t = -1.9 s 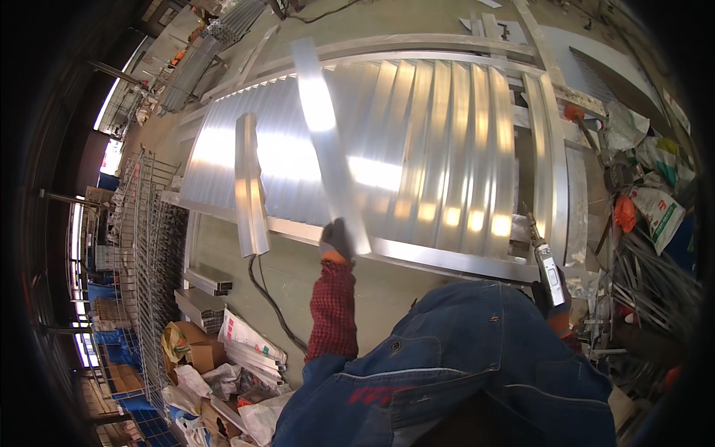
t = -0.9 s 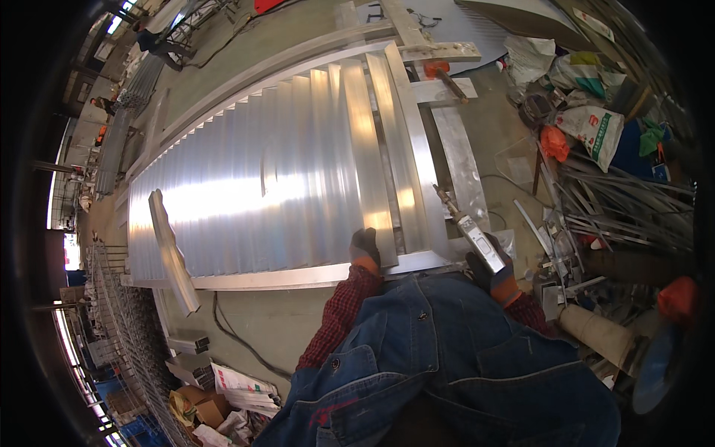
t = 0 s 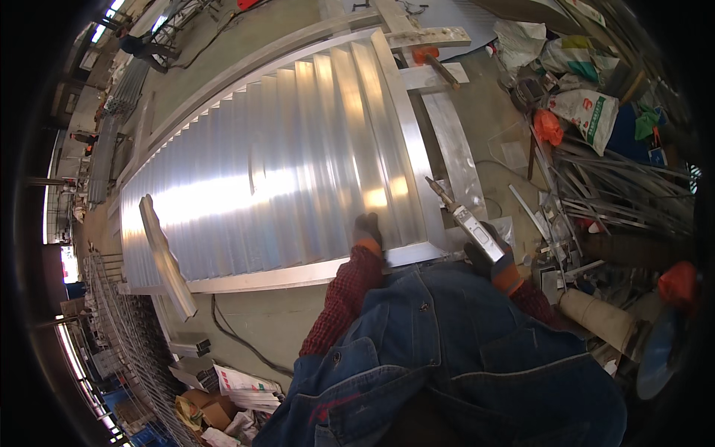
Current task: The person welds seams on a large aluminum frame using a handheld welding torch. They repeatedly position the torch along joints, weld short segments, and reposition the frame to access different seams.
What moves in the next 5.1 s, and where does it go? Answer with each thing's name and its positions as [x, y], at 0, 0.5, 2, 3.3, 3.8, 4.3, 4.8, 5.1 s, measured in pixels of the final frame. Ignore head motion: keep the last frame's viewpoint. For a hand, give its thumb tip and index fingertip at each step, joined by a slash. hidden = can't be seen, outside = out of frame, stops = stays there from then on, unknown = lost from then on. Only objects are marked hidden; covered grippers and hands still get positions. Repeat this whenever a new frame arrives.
handheld welding torch: [473, 228] [474, 229] [492, 201] [475, 153] [427, 197] [436, 212] [433, 217] [430, 216]
single aluminum slat: [362, 145] [364, 148] [371, 175] stops
right hand: [478, 244]/[476, 225] [477, 245]/[474, 227] [489, 224]/[488, 220] [487, 164]/[484, 158] [443, 197]/[435, 193] [462, 209]/[453, 206] [460, 212]/[447, 210] [456, 212]/[441, 210]

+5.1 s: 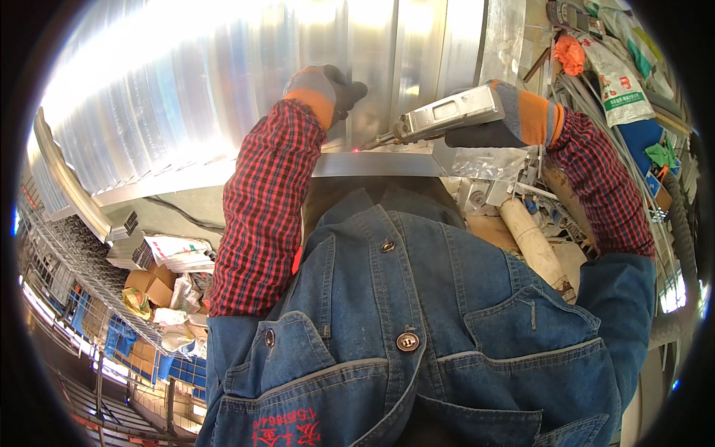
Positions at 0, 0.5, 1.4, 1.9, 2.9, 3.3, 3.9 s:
handheld welding torch: [442, 115] [442, 114] [449, 112] [445, 112] [434, 99] [429, 87] [535, 95]
left hand: [362, 91]/[344, 97] [359, 90]/[341, 100] [359, 94]/[340, 100] [362, 91]/[343, 97] [209, 116]/[213, 109] [185, 160]/[169, 170] [174, 169]/[167, 169]
right hand: [482, 131]/[461, 115] [480, 129]/[461, 115] [479, 126]/[464, 115] [484, 121]/[471, 112] [459, 112]/[441, 91] [442, 109]/[423, 83] [535, 131]/[532, 108]

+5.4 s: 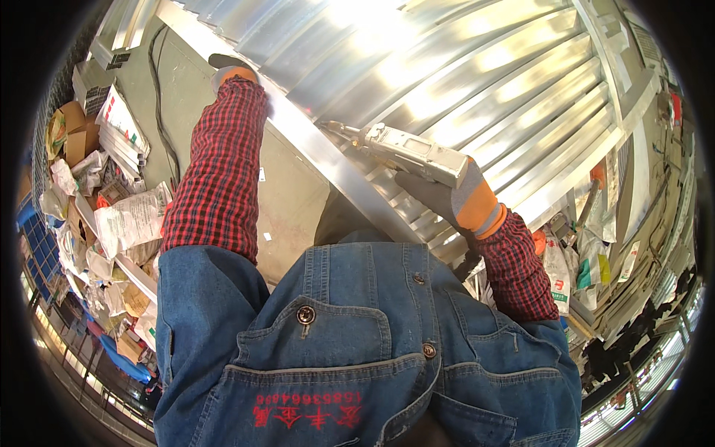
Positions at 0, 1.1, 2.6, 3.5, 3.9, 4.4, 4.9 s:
handheld welding torch: [404, 151] [400, 149] [405, 148] [402, 148] [403, 148] [467, 142] [570, 179]
left hand: [245, 83]/[239, 80] [245, 86]/[238, 83] [242, 81]/[234, 78] [242, 83]/[236, 78] [242, 82]/[234, 79] [243, 85]/[237, 78] [258, 90]/[245, 79]
right hand: [409, 182]/[404, 154] [408, 180]/[399, 157] [404, 181]/[398, 150] [401, 179]/[394, 150] [406, 178]/[401, 152] [465, 178]/[458, 157] [540, 195]/[552, 185]

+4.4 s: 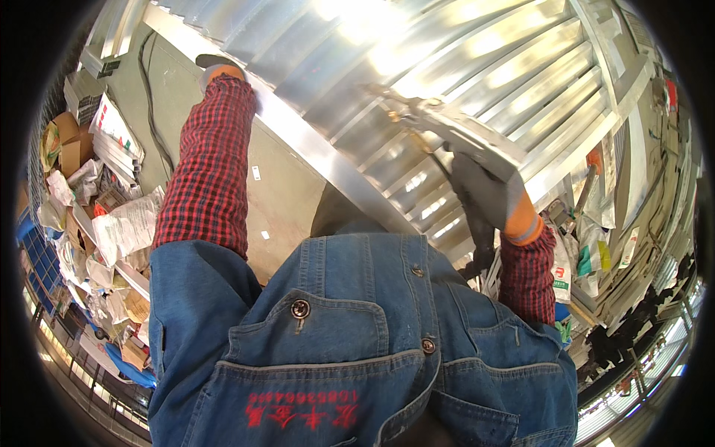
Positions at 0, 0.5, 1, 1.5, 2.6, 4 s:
handheld welding torch: [456, 127] [565, 163] [539, 136] stops
left hand: [233, 84]/[226, 78] [247, 89]/[234, 79] [237, 73]/[227, 75] [235, 73]/[227, 80] [139, 38]/[128, 40] [143, 29]/[159, 32]
right hand: [457, 164]/[449, 144] [535, 181]/[547, 170] [514, 148]/[543, 148] [522, 152]/[545, 157] [397, 76]/[420, 67] [147, 26]/outside

